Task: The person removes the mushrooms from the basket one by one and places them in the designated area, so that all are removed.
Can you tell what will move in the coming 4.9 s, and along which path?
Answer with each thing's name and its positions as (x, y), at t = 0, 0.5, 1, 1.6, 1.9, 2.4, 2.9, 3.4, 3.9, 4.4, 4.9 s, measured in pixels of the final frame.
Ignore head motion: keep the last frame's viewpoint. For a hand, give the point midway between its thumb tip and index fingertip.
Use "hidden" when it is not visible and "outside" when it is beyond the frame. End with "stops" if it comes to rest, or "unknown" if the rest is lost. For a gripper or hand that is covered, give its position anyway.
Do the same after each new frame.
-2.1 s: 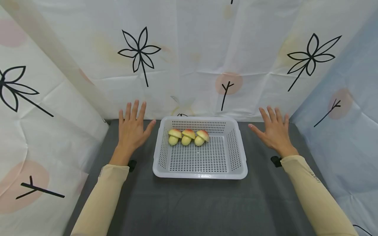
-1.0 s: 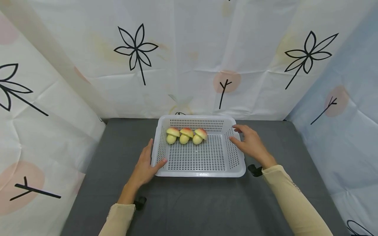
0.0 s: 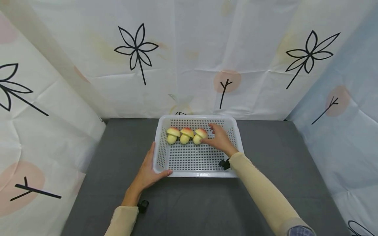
yellow toy mushroom with red cap: (200, 136) (199, 136) (199, 135) (198, 135) (199, 135) (202, 131) (207, 129) (222, 128) (242, 127) (256, 130) (258, 138)
right hand: (204, 133) (199, 135) (197, 136) (196, 136) (197, 135) (200, 132) (205, 129) (219, 128) (240, 127) (255, 129) (257, 137)

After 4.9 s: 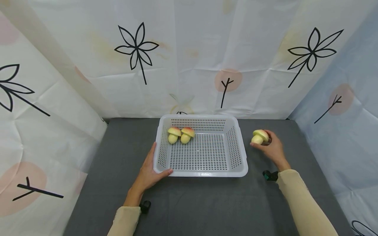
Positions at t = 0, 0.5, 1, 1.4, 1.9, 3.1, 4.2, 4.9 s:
yellow toy mushroom with red cap: (259, 137) (256, 142) (254, 143) stops
right hand: (259, 137) (256, 142) (254, 143) (254, 143) (253, 144) (256, 141) (256, 130) (237, 126)

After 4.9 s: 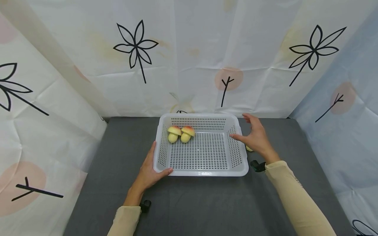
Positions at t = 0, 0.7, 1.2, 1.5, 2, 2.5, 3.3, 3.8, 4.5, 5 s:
right hand: (238, 125) (210, 126) (198, 129) (193, 129) (188, 133) stops

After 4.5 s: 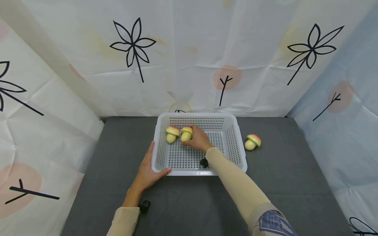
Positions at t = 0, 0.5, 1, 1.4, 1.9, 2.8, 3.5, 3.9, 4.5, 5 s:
yellow toy mushroom with red cap: (187, 134) (188, 133) (189, 132) (194, 129) (205, 127) (224, 125) (240, 126) (252, 126) (266, 128) (273, 130)
right hand: (184, 135) (185, 134) (187, 133) (191, 131) (203, 127) (222, 126) (239, 126) (250, 127) (264, 127) (272, 130)

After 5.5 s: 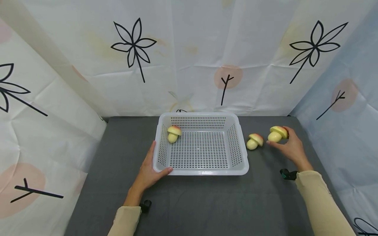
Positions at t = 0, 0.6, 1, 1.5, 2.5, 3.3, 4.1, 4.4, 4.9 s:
yellow toy mushroom with red cap: (277, 134) (274, 142) stops
right hand: (277, 133) (275, 141) (273, 142) (273, 144) (273, 143) (273, 143) (273, 143) (273, 141) (275, 136)

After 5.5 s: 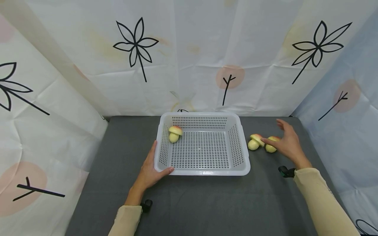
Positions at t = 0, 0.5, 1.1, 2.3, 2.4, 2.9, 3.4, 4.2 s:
right hand: (270, 129) (261, 126) (247, 127) (212, 126) (209, 126) (192, 129) (183, 130) (175, 133)

